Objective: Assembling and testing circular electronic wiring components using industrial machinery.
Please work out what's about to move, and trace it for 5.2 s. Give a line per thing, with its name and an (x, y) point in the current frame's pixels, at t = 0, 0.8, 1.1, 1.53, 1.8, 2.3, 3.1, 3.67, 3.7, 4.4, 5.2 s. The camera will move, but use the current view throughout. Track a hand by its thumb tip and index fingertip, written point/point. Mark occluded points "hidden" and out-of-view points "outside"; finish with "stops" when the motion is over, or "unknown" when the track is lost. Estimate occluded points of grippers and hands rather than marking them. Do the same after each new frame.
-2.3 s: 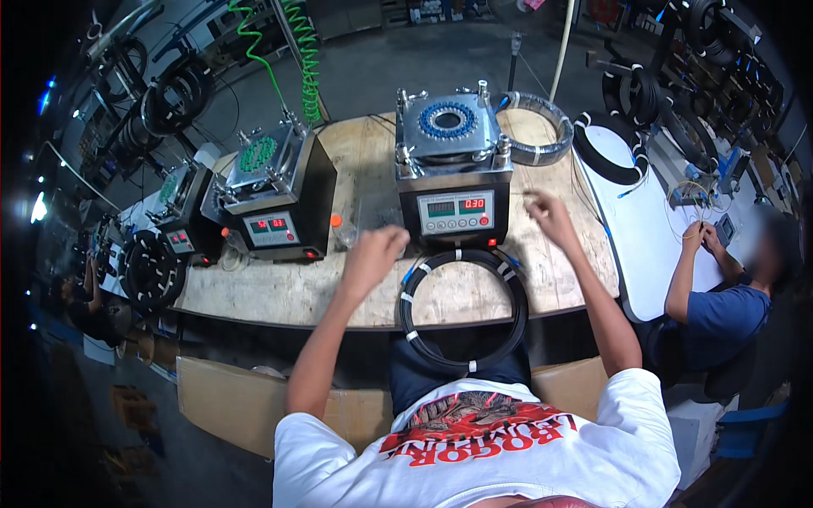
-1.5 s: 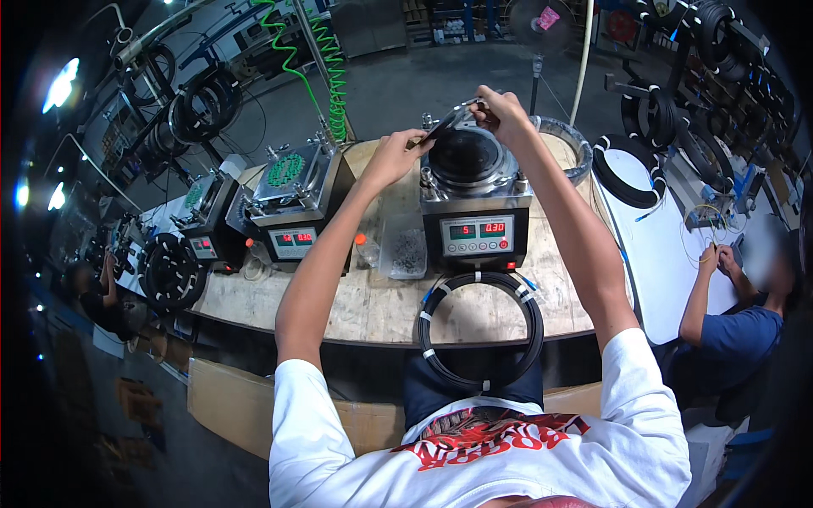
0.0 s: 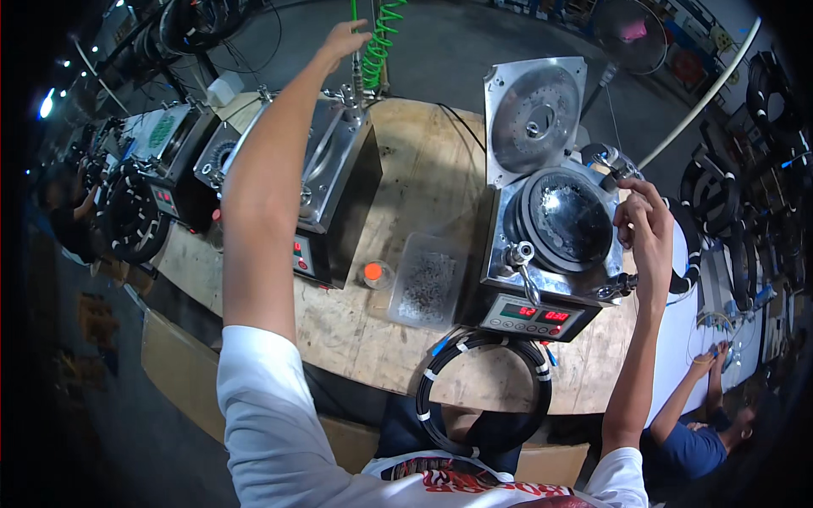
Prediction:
metal air gun with green hose: (357, 79) (397, 147) (667, 292) (706, 222) (700, 269) (691, 260) (675, 224) (725, 222) (724, 217) (717, 214) (708, 262)
left hand: (374, 34)/(372, 20) outside outside (543, 38)/(535, 29) (504, 128)/(499, 119) (531, 189)/(513, 144) (553, 216)/(520, 133) (553, 204)/(507, 135) (551, 206)/(507, 136) (562, 209)/(557, 156) (554, 222)/(592, 211)
right hand: (635, 196)/(621, 188) (646, 194)/(649, 171) (594, 186)/(615, 126) (647, 170)/(629, 158) (637, 168)/(607, 155) (632, 161)/(599, 155) (631, 165)/(604, 151) (662, 115)/(638, 84) (662, 112)/(639, 84) (665, 149)/(644, 143) (662, 199)/(645, 204)

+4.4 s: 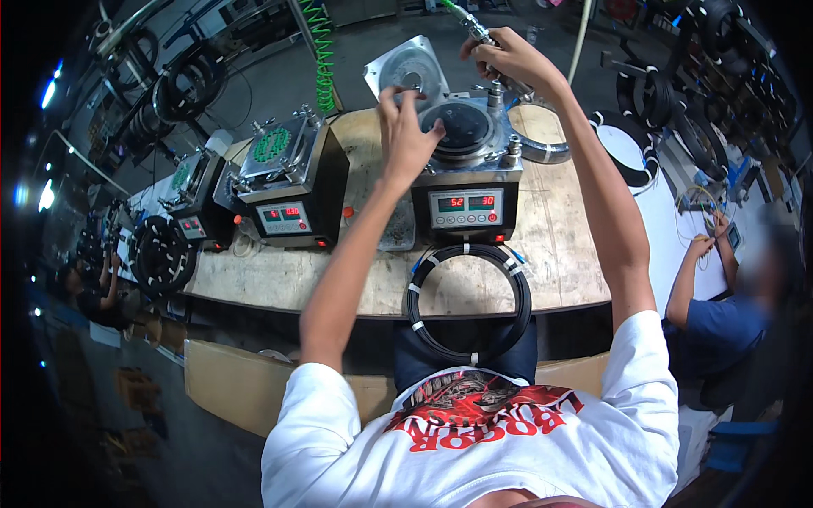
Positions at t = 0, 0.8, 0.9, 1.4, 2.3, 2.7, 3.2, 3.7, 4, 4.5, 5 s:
metal air gun with green hose: (495, 57) (517, 87) (495, 89) (444, 107) (503, 50) (517, 57) (498, 55) (339, 56) (293, 67) (311, 100) hidden
round black polishing pad: (459, 127) (464, 132) (454, 129) (393, 100) (456, 131) (460, 126) (452, 128) stops
left hand: (442, 124)/(421, 94) (443, 136)/(464, 117) (431, 124)/(444, 101) (392, 122)/(387, 99) (449, 157)/(460, 131) (450, 147)/(463, 127) (443, 119)/(449, 105) (337, 24)/(345, 12) (309, 27)/(307, 22) (321, 76)/(317, 83) (340, 105)/(326, 87)
right hand: (475, 52)/(467, 57) (480, 78)/(478, 89) (466, 81)/(466, 91) (446, 92)/(442, 102) (484, 52)/(477, 54) (486, 64)/(478, 58) (473, 69)/(472, 75) (467, 88)/(467, 77) (494, 97)/(495, 83) (505, 93)/(502, 87) (502, 87)/(499, 78)

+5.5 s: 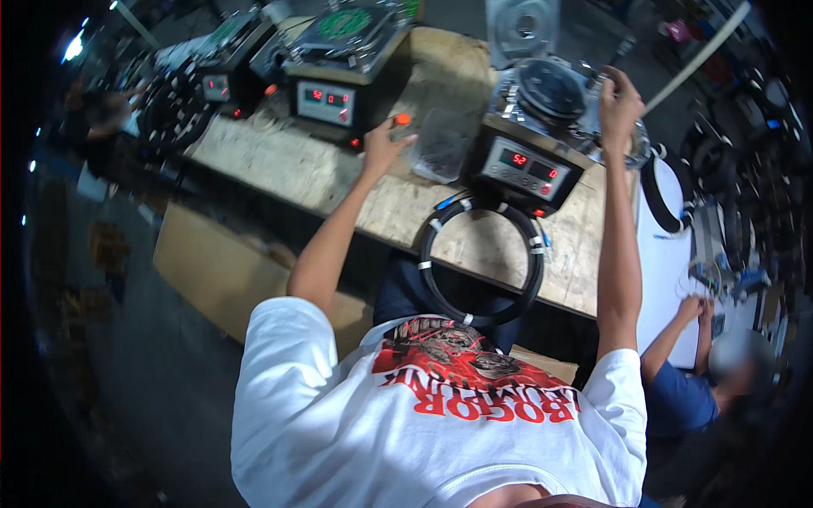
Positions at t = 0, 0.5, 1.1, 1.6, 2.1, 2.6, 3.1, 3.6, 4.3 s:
square metal fixture plate with blue ring: (523, 25) (523, 25) (523, 25) (523, 25) (523, 25) (523, 25) (523, 25) (523, 25) (572, 34)
clear bottle with orange cap: (403, 131) (551, 43) (591, 89) (546, 48) (574, 86) (563, 54) (409, 89) (414, 128) (415, 134)
left hand: (418, 137)/(400, 114) (556, 44)/(537, 23) (513, 41)/(497, 24) (512, 60)/(507, 28) (507, 54)/(505, 22) (557, 61)/(546, 35) (419, 88)/(405, 77) (429, 109)/(405, 86) (530, 43)/(544, 28)
right hand: (611, 79)/(609, 68) (563, 72)/(583, 44) (605, 94)/(594, 77) (550, 55)/(549, 53) (579, 88)/(575, 83) (550, 67)/(563, 39) (608, 118)/(596, 92) (683, 364)/(724, 230) (584, 19)/(575, 38)

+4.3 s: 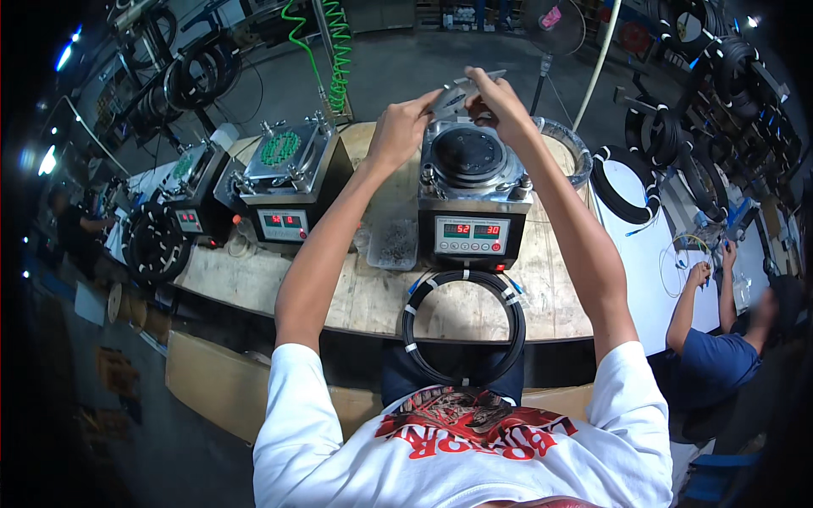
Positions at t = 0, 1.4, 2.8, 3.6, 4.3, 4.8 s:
square metal fixture plate with blue ring: (462, 93) (472, 144) stops
left hand: (430, 117)/(438, 97) (430, 168)/(416, 131) (386, 243)/(388, 234) (408, 285)/(408, 284) (452, 283)/(452, 272) (453, 281)/(454, 272)
right hand: (468, 72)/(467, 94) (518, 147)/(517, 137) (533, 247)/(527, 239) (515, 281)/(517, 281) (472, 281)/(471, 270) (473, 287)/(471, 280)

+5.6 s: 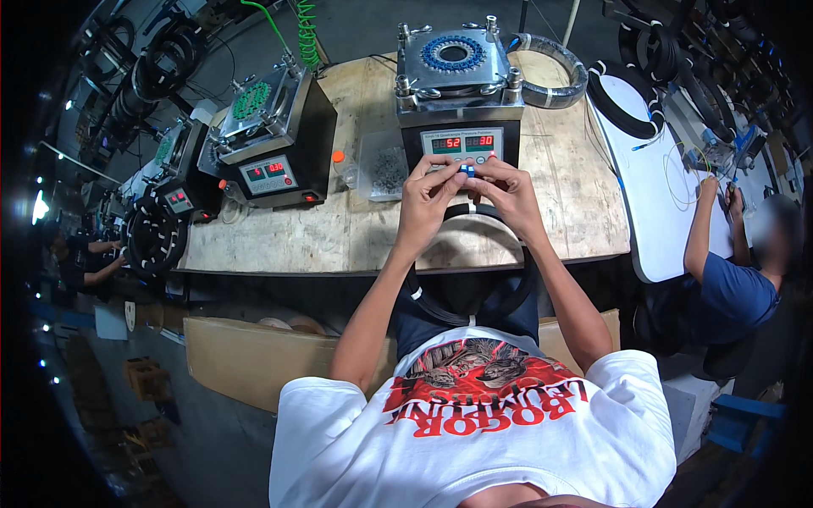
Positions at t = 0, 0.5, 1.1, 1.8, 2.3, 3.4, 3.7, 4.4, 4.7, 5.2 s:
coiled black cable with blue connectors: (467, 264) (461, 262) (445, 271) (445, 270) (447, 269) (462, 254) (461, 256) (462, 257) (455, 262) (437, 273)
left hand: (464, 176)/(469, 161) (458, 178)/(464, 160) (396, 186)/(400, 177) (390, 182)/(398, 173) (393, 169)/(399, 161) (441, 168)/(440, 153) (440, 169)/(438, 156) (443, 174)/(438, 170) (418, 157)/(422, 150) (384, 173)/(387, 171)

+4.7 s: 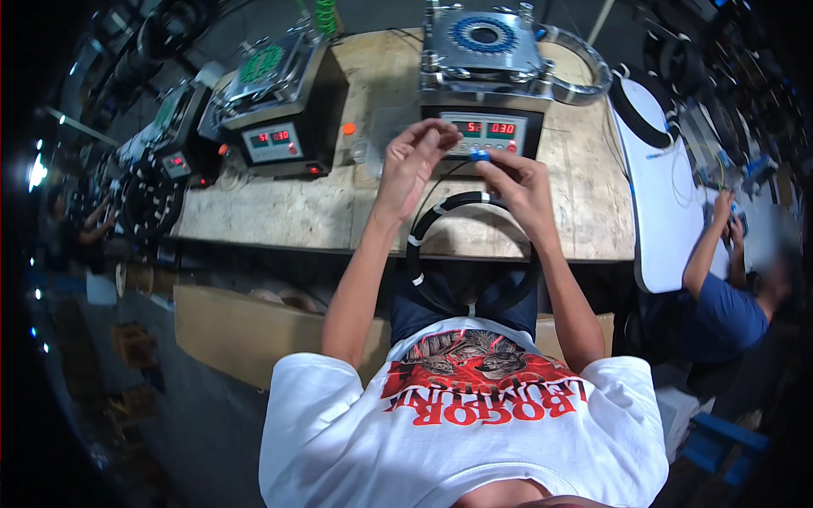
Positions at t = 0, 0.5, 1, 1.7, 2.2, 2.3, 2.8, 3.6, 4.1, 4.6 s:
left hand: (438, 137)/(444, 130) (394, 149)/(398, 147) (395, 147)/(400, 143) (473, 155)/(467, 148) (468, 162)/(469, 157) (467, 164)/(471, 156) (476, 150)/(479, 135) (490, 156)/(494, 135) (494, 151)/(496, 131) (495, 154)/(497, 127)
right hand: (482, 169)/(477, 156) (493, 168)/(487, 155) (495, 167)/(489, 156) (482, 170)/(479, 154) (479, 173)/(475, 159) (479, 173)/(475, 160) (484, 163)/(477, 152) (498, 160)/(490, 151) (501, 157)/(504, 130) (506, 154)/(508, 129)

